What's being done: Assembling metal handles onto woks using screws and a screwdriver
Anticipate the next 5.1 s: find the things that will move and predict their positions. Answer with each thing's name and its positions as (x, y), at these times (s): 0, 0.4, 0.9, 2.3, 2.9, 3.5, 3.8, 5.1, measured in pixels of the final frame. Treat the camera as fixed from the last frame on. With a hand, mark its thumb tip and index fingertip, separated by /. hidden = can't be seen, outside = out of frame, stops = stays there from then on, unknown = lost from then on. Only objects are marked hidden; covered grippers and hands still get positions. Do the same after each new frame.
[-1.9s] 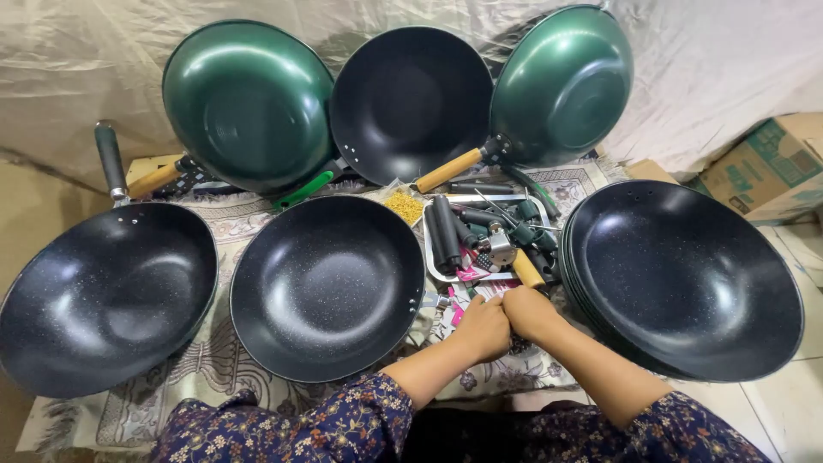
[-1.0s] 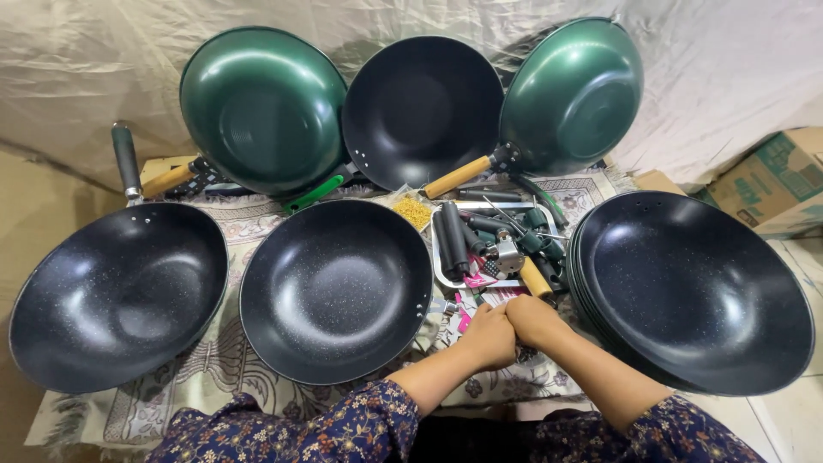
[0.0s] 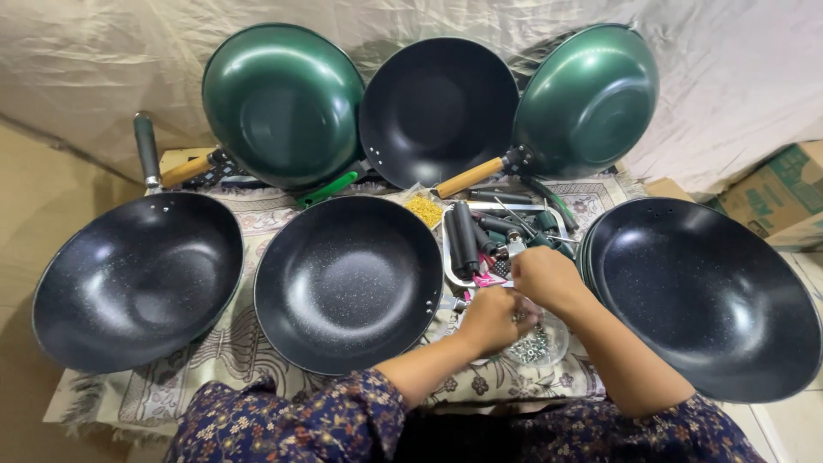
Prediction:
small silver screw: (517, 289) (441, 269) (420, 279) (418, 292) (419, 292) (419, 294) (420, 295) (431, 283)
left hand: (538, 321)/(527, 317) (442, 278)/(442, 273) (413, 286)/(413, 277) (422, 307)/(421, 293) (423, 307)/(422, 292) (423, 307)/(421, 292) (422, 309)/(421, 293) (430, 291)/(428, 283)
right hand: (517, 282)/(518, 280) (445, 269)/(443, 264) (425, 282)/(423, 277) (424, 292)/(428, 289) (427, 288)/(429, 290) (428, 285)/(432, 291) (431, 285)/(431, 292) (440, 280)/(435, 290)

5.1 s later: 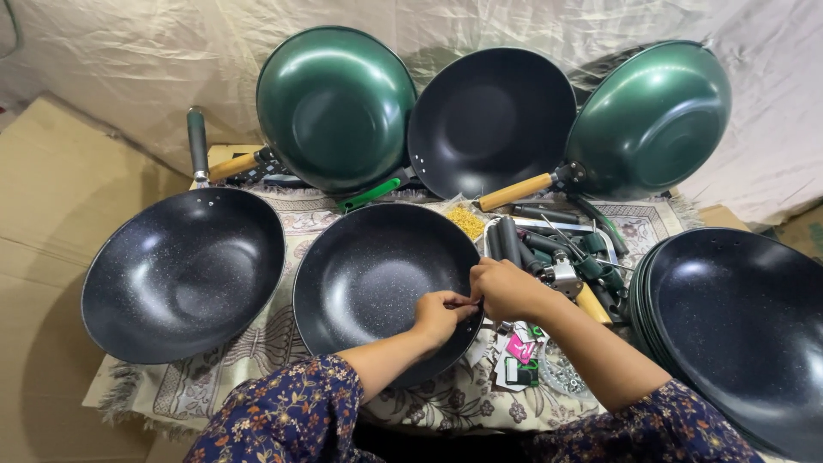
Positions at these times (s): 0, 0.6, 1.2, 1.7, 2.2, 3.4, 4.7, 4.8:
right hand: (486, 300)/(480, 310) (476, 292)/(485, 278) stops

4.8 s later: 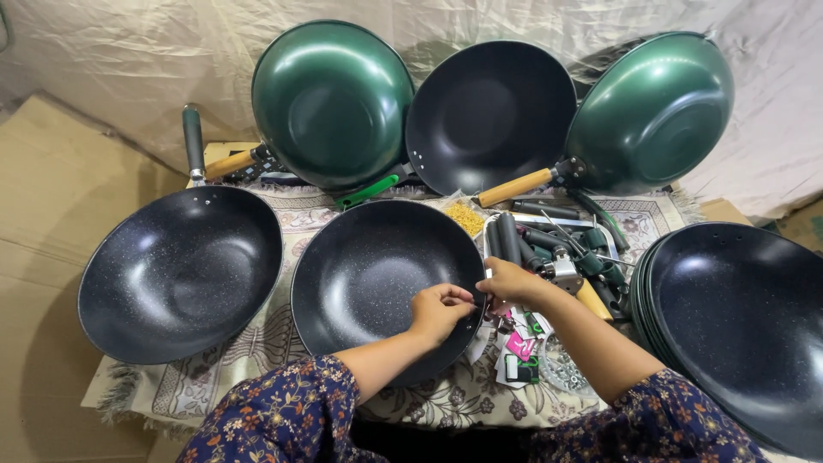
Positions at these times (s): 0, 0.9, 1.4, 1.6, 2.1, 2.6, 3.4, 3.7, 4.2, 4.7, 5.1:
left hand: (469, 307)/(470, 297) (472, 307)/(471, 294) (468, 306)/(473, 297) (468, 306)/(475, 299) (459, 291)/(469, 283) (469, 320)/(464, 292) (475, 313)/(465, 300) (472, 307)/(468, 299) stops
right hand: (476, 285)/(480, 272) (480, 286)/(480, 271) (477, 288)/(477, 273) (478, 289)/(478, 274) (475, 275)/(480, 245) (472, 272)/(471, 229) (485, 288)/(467, 265) stops

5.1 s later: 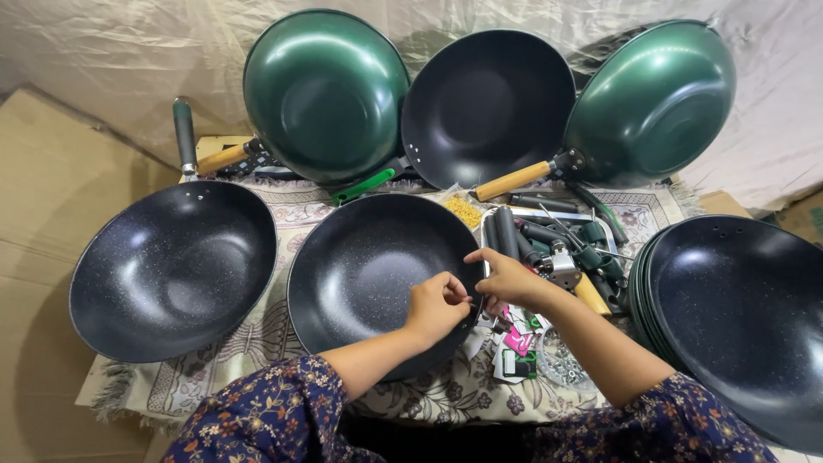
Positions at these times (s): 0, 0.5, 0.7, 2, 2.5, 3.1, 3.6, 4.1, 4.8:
left hand: (465, 305)/(462, 298) (468, 309)/(464, 299) (466, 309)/(462, 297) (467, 306)/(463, 293) (467, 305)/(460, 292) (468, 309)/(463, 290) (467, 309)/(474, 291) (465, 306)/(472, 285) (471, 305)/(436, 278)
right hand: (481, 289)/(467, 265) (480, 295)/(471, 264) (480, 297)/(474, 257) (480, 306)/(480, 251) (480, 303)/(483, 252) (480, 305)/(481, 254) (479, 304)/(481, 256) (479, 305)/(479, 255) (468, 307)/(471, 302)

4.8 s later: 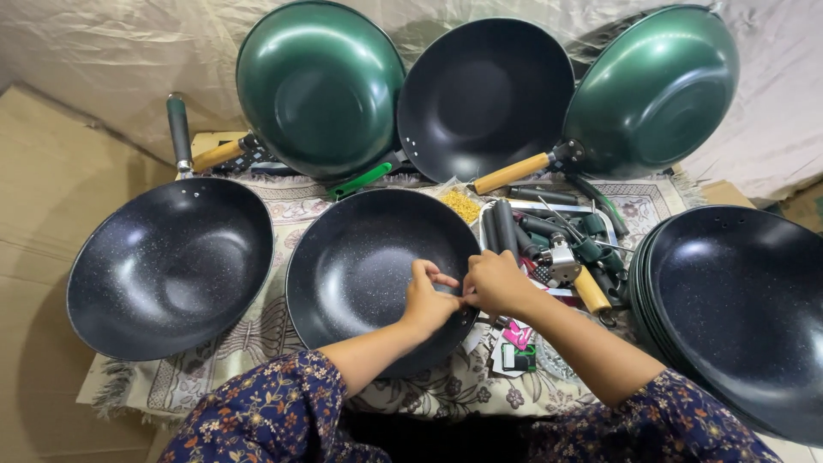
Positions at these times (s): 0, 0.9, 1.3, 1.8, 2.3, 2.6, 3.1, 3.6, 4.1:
black speckled wok with metal handle socket: (383, 283) (385, 278) (384, 279) (388, 278) (375, 261) (376, 265) (375, 268) (376, 270) (382, 272)
small silver screw: (463, 300) hidden hidden hidden (442, 264) (446, 269) (452, 276) (452, 279) hidden
left hand: (470, 300)/(435, 273) (466, 345)/(455, 315) (461, 334)/(460, 315) (462, 336)/(462, 324) (433, 284)/(431, 273) (436, 284)/(432, 277) (437, 291)/(435, 282) (441, 289)/(435, 281) (439, 281)/(435, 275)
right hand: (467, 302)/(470, 296) (467, 301)/(466, 301) (471, 292)/(468, 306) (471, 307)/(465, 306) (448, 264)/(442, 261) (447, 269)/(443, 268) (451, 282)/(448, 275) (450, 286)/(449, 280) (451, 280)/(450, 274)

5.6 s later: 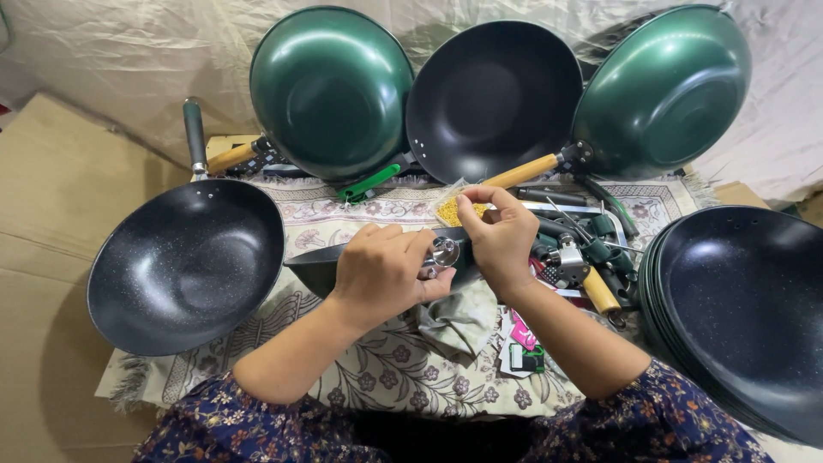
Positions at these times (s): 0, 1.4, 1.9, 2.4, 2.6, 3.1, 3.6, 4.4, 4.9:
left hand: (444, 264)/(424, 253) (436, 265)/(425, 266) (423, 244)/(432, 244) (420, 241)/(432, 244) (424, 245)/(434, 248) (436, 258)/(448, 262) (441, 259)/(452, 261) (437, 262)/(450, 267) (443, 298)/(440, 272)
right hand: (460, 199)/(464, 192) (444, 256)/(445, 255) (466, 206)/(455, 197) (459, 209)/(453, 198) (440, 234)/(437, 229) (450, 266)/(452, 264) (445, 270)/(453, 269) (447, 261)/(447, 269) (477, 280)/(463, 278)

